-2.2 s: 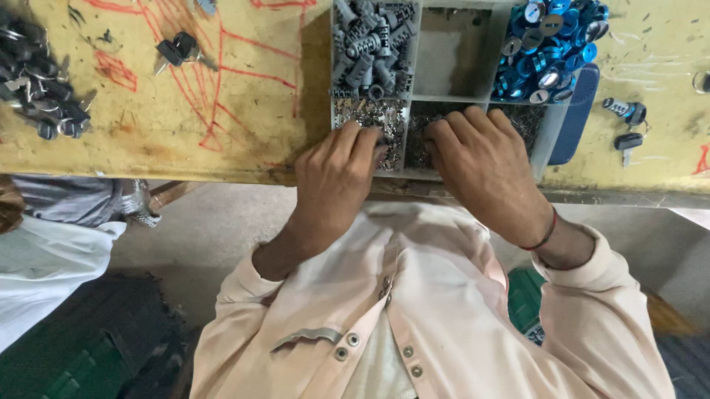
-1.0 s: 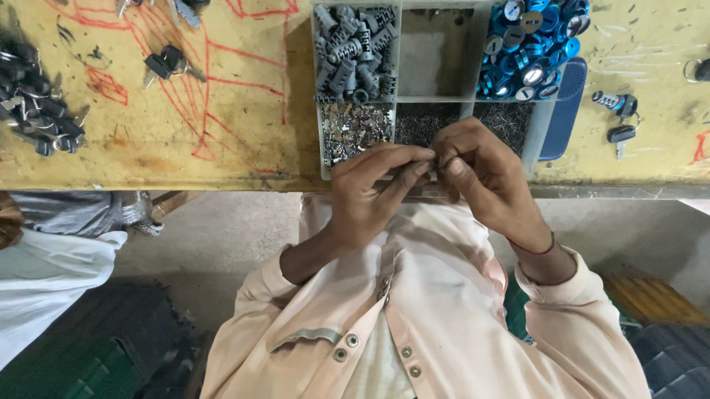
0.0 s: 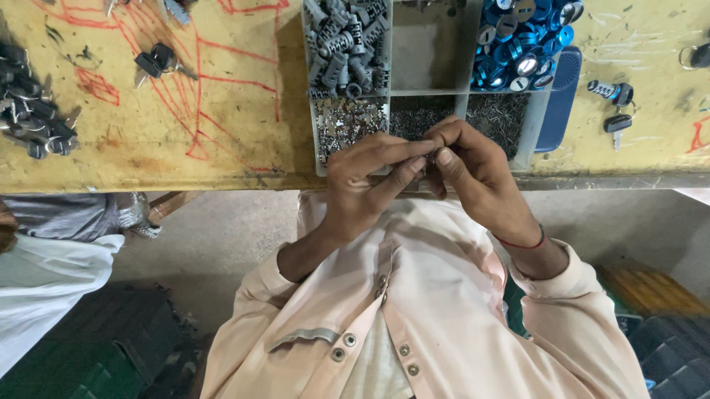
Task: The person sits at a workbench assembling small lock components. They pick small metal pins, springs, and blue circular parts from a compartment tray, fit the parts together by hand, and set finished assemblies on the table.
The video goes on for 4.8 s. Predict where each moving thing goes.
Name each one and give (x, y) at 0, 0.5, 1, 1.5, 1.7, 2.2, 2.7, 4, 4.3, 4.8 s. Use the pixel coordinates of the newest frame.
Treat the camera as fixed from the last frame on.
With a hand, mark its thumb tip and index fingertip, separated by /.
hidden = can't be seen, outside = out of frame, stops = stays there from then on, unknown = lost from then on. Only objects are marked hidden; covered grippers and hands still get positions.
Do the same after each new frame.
left hand: (417, 162)/(426, 142) (415, 160)/(422, 142) (412, 158)/(419, 144) (385, 150)/(392, 142) (389, 151)/(397, 141) (415, 156)/(419, 143) (419, 171)/(428, 158) (418, 169)/(427, 162) (418, 176)/(425, 167) (416, 197)/(421, 179)
right hand: (441, 152)/(430, 154) (437, 149)/(430, 149) (432, 155)/(430, 142) (425, 136)/(433, 123) (427, 140)/(435, 126) (441, 158)/(442, 152) (433, 174)/(436, 168) (436, 176)/(444, 168) (436, 177)/(445, 171) (432, 189)/(435, 181)

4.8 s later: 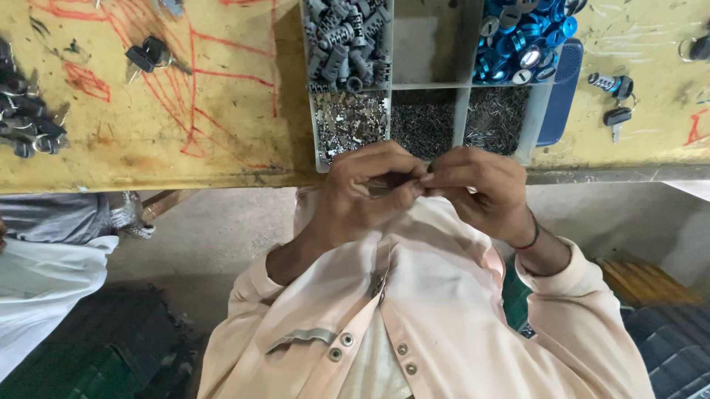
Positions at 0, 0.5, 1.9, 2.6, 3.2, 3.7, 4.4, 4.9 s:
grey lock cylinder with blue cap: (603, 82) (603, 82) (603, 82) (603, 82) (603, 82) (624, 82) hidden hidden
pair of black-headed keys on a ring: (619, 105) (619, 105) (619, 105) (619, 105) (619, 105) (572, 149) (424, 137) (417, 144)
grey slotted lock cylinder: hidden hidden (425, 170) (436, 168) (435, 186) (436, 174) (415, 167) (418, 173)
round blue lock cap: hidden hidden hidden (448, 166) (447, 188) (447, 175) (426, 168) (429, 173)
left hand: (417, 192)/(421, 175) (400, 198)/(402, 193) (421, 181)/(421, 160) (427, 189)/(431, 177) (443, 197)/(443, 173) (442, 183)/(446, 159) (420, 180)/(420, 151) (424, 187)/(421, 159)
right hand: (431, 184)/(435, 176) (351, 86)/(363, 45) (425, 202)/(427, 157) (459, 170)/(463, 161) (520, 150)/(520, 129) (550, 160)/(594, 149) (418, 200)/(460, 138) (422, 200)/(433, 150)

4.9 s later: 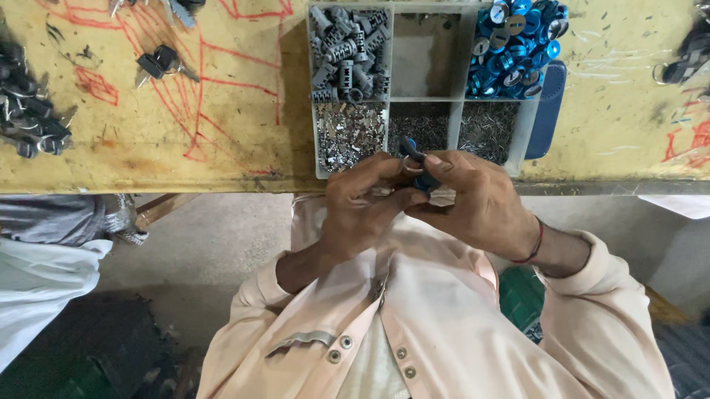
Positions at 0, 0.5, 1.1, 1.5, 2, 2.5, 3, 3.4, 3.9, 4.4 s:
left hand: (419, 196)/(416, 169) (373, 178)/(366, 173) (359, 166)/(349, 160) (374, 163)/(370, 150) (414, 170)/(418, 153) (407, 166)/(405, 152) (408, 174)/(408, 170) (412, 181)/(411, 174) stops
right hand: (417, 209)/(427, 161) (469, 119)/(530, 47) (415, 164)/(422, 153) (436, 151)/(435, 146) (434, 163)/(424, 164) (427, 167)/(433, 156) (471, 150)/(479, 143) (488, 153)/(494, 143) (431, 190)/(438, 178) (432, 191)/(436, 175)

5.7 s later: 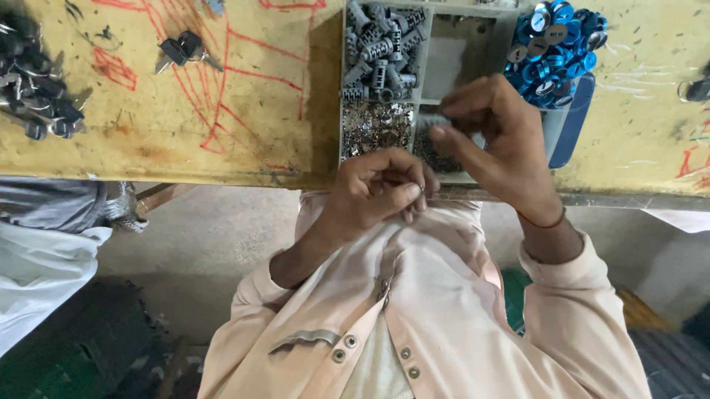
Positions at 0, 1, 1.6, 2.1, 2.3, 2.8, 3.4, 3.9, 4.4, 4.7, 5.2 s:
grey slotted lock cylinder: (435, 122) (446, 186) (449, 182) (450, 168) (458, 176) (440, 183) (435, 179) (431, 180) (436, 185) stops
round blue lock cap: hidden hidden hidden (473, 178) (466, 170) (444, 182) (439, 180) (436, 182) (442, 188) stops
left hand: (411, 189)/(419, 183) (431, 197)/(436, 176) (440, 189)/(445, 176) (426, 189)/(445, 170) (432, 198)/(446, 184) (434, 197)/(443, 169) (434, 189)/(440, 166) (428, 194)/(433, 169) (432, 202)/(438, 176) stops
right hand: (432, 130)/(452, 106) (447, 197)/(456, 171) (549, 99)/(562, 76) (481, 182)/(478, 164) (483, 170)/(485, 163) (444, 185)/(453, 158) (639, 59)/(665, 14) (662, 69)/(681, 32) (683, 102)/(699, 73) (681, 115)/(697, 88) (656, 97)/(672, 79)

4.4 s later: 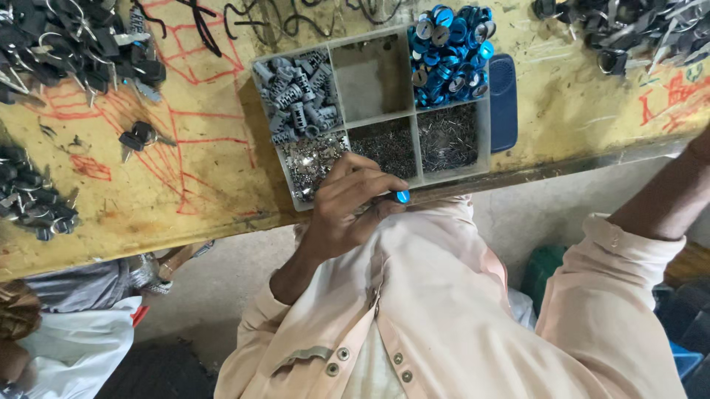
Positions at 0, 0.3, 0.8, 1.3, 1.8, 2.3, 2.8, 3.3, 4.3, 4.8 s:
grey slotted lock cylinder: (392, 196) (393, 197) (393, 197) (404, 196) (463, 147) (527, 94) (535, 89) stops
round blue lock cap: (403, 196) (404, 197) (403, 197) (413, 197) (450, 168) (491, 136) (536, 101) stops
pair of black-headed keys on a ring: hidden hidden hidden (483, 185) (516, 155) (548, 126) (537, 123) stops
left hand: (404, 209)/(401, 184) (405, 212)/(402, 185) (405, 209)/(403, 184) (398, 206)/(406, 179) (409, 218)/(410, 199) (327, 185)/(317, 178) (337, 185)/(327, 182) (371, 195)/(369, 183) (387, 195)/(386, 184) (392, 200)/(392, 188)
right hand: (647, 43)/(653, 11) (648, 56)/(654, 26) (607, 49)/(614, 29) (483, 172)/(481, 157) (429, 215)/(402, 181) (519, 116)/(520, 103) (396, 177)/(394, 165) (400, 181)/(396, 182) (403, 186)/(399, 189) (403, 189)/(400, 193)

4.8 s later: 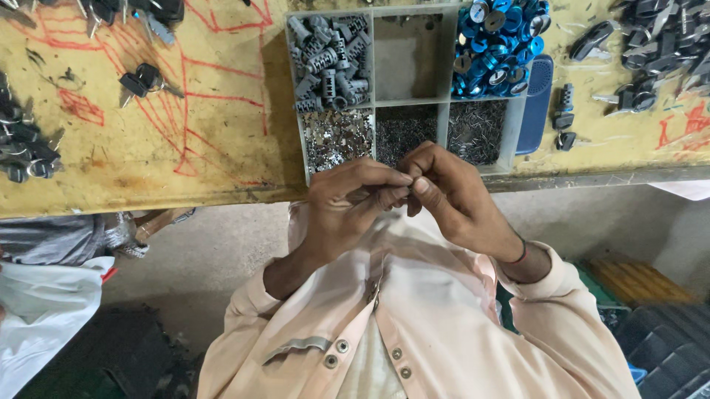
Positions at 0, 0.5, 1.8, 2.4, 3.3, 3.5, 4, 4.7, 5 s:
left hand: (402, 189)/(404, 177) (399, 187)/(397, 173) (401, 188)/(401, 180) (408, 188)/(406, 181) (403, 186)/(407, 178) (405, 186)/(407, 177) (398, 201)/(399, 190) (385, 212)/(385, 208) (389, 212)/(389, 206)
right hand: (415, 180)/(410, 184) (413, 182)/(415, 180) (471, 156)/(484, 147) (475, 146)/(479, 141) (423, 190)/(429, 182) (425, 185)/(426, 177) (411, 199)/(405, 191) (342, 120)/(345, 98) (345, 119)/(342, 95)

